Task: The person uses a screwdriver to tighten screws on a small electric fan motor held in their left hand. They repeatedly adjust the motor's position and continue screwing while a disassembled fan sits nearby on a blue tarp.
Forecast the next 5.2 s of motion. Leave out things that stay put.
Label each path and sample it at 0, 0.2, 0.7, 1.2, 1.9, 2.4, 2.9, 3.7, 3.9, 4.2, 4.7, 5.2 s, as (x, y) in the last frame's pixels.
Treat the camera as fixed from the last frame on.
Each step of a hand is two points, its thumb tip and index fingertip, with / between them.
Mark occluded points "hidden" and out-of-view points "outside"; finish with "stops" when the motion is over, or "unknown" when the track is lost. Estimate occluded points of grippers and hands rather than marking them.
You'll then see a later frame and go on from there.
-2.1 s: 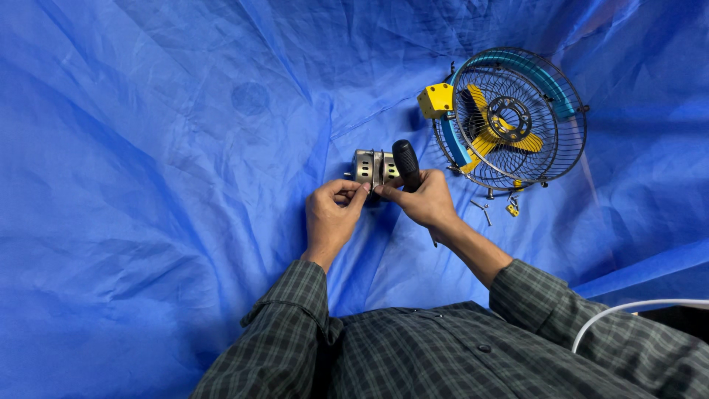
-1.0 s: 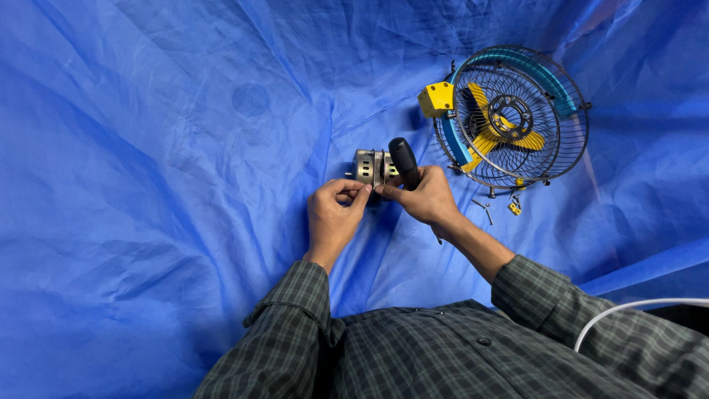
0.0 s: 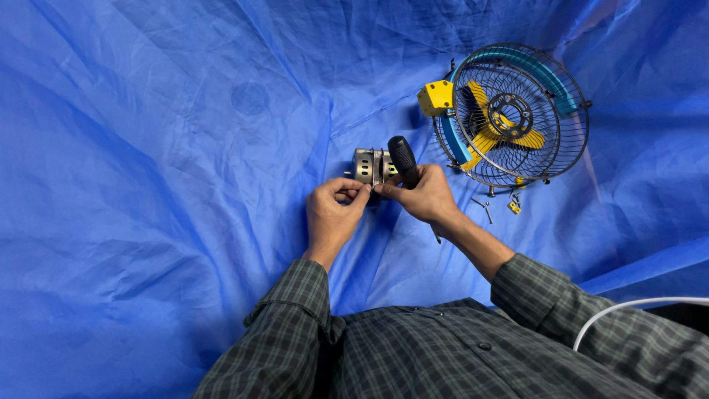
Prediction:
black-handled screwdriver: (413, 184) (425, 170) (458, 172) (457, 185) (454, 185) (452, 184) (450, 187) (450, 182) stops
right hand: (380, 190)/(390, 191) (398, 168)/(400, 171) (472, 157)/(462, 165) (466, 171)/(454, 182) (461, 172)/(455, 180) (451, 172)/(448, 178) (452, 168)/(448, 177) (455, 174)/(456, 169) (451, 163)/(446, 168) (450, 172)/(452, 168) (446, 165)/(449, 170) (452, 160)/(445, 165)

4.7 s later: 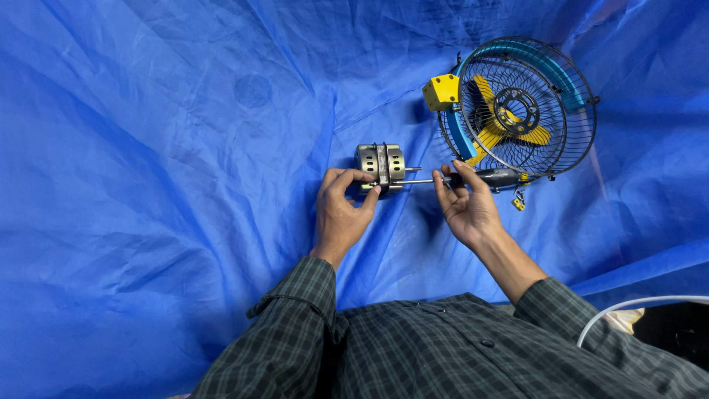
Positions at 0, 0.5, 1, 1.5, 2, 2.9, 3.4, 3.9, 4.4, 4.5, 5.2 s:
black-handled screwdriver: (458, 180) (459, 176) (461, 171) (464, 170) (461, 171) (459, 166) (458, 162) (485, 162) (422, 183) stops
right hand: (454, 163)/(456, 168) (460, 157)/(452, 162) (457, 156)/(454, 158) (461, 152)/(454, 162) (461, 154)/(460, 160) (462, 158)/(460, 151) (464, 157)/(457, 153) (482, 144)/(484, 145) (389, 185)/(392, 183) (389, 185)/(391, 183) (388, 186)/(400, 185)

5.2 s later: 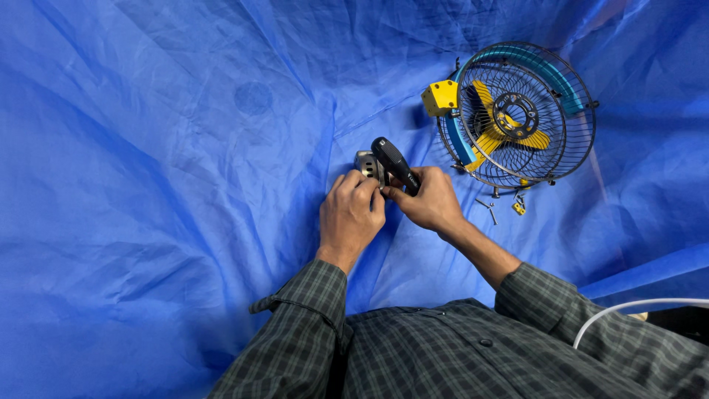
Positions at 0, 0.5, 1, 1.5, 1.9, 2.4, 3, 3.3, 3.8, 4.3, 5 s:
black-handled screwdriver: (413, 185) (413, 185) (412, 184) (412, 184) (429, 180) (459, 167) (454, 171) (452, 176) (455, 185) (456, 187) (449, 183)
right hand: (386, 190)/(398, 188) (386, 191)/(401, 192) (387, 192)/(401, 193) (385, 191)/(400, 193) (426, 165)/(418, 172) (464, 152)/(459, 159) (464, 155)/(455, 165) (459, 163)/(453, 169) (457, 171)/(453, 177) (455, 169)/(451, 179) (459, 175)/(451, 174)

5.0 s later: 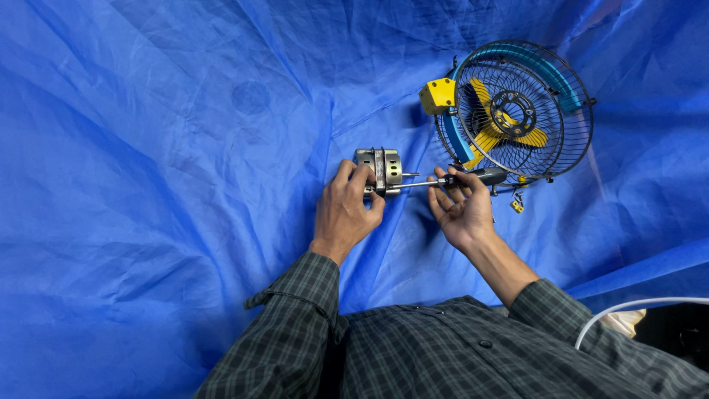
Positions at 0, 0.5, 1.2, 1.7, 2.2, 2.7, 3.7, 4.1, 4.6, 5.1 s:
black-handled screwdriver: (450, 182) (450, 182) (449, 181) (455, 182) (417, 193) (415, 186) (413, 186) (413, 187) (453, 170) (459, 180)
right hand: (460, 174)/(452, 172) (460, 172)/(452, 172) (452, 163)/(444, 175) (441, 169)/(440, 164) (389, 193)/(389, 188) (388, 190)/(391, 189) (386, 191)/(391, 190) (385, 192)/(392, 190) (457, 154)/(443, 158) (473, 165)/(460, 180)

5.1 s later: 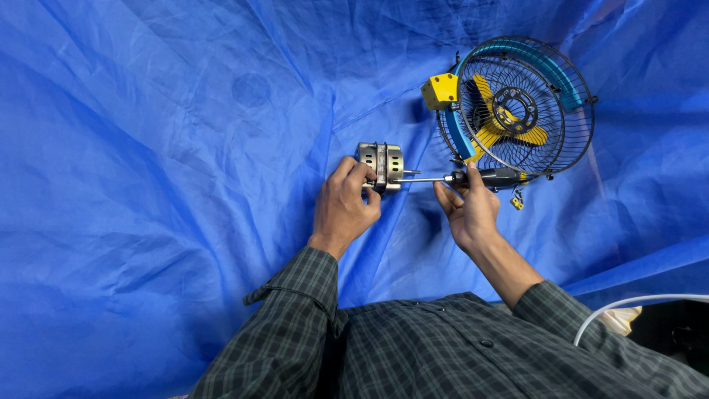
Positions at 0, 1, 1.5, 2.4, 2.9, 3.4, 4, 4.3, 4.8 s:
black-handled screwdriver: (459, 178) (451, 182) (449, 178) (454, 182) (456, 179) (459, 180) (464, 180) (432, 174) (415, 179)
right hand: (474, 164)/(460, 179) (460, 168)/(453, 182) (462, 174)/(460, 171) (454, 164)/(453, 170) (459, 163)/(455, 172) (458, 160)/(458, 166) (480, 147)/(462, 158) (404, 175)/(402, 175) (385, 186)/(394, 186)

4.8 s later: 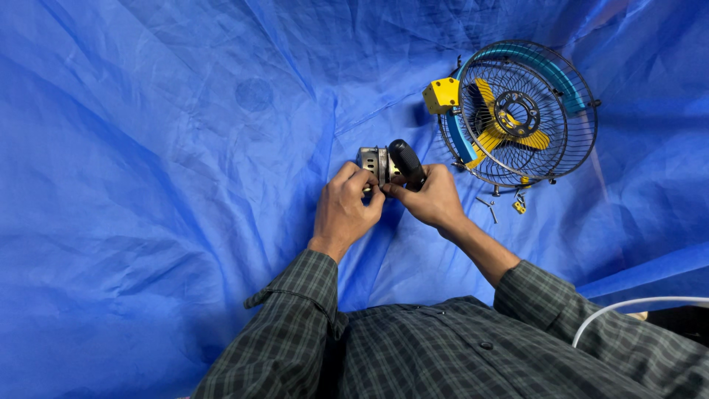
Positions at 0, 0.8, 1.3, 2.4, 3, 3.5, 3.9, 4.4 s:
black-handled screwdriver: (418, 181) (417, 175) (418, 169) (414, 168) (412, 167) (415, 166) (416, 167) (421, 169)
right hand: (388, 188)/(396, 188) (388, 187)/(398, 184) (389, 181)/(400, 178) (386, 180)/(397, 175) (386, 179)/(395, 174) (386, 178)/(395, 174) (389, 179)/(400, 175) (390, 178)/(403, 169)

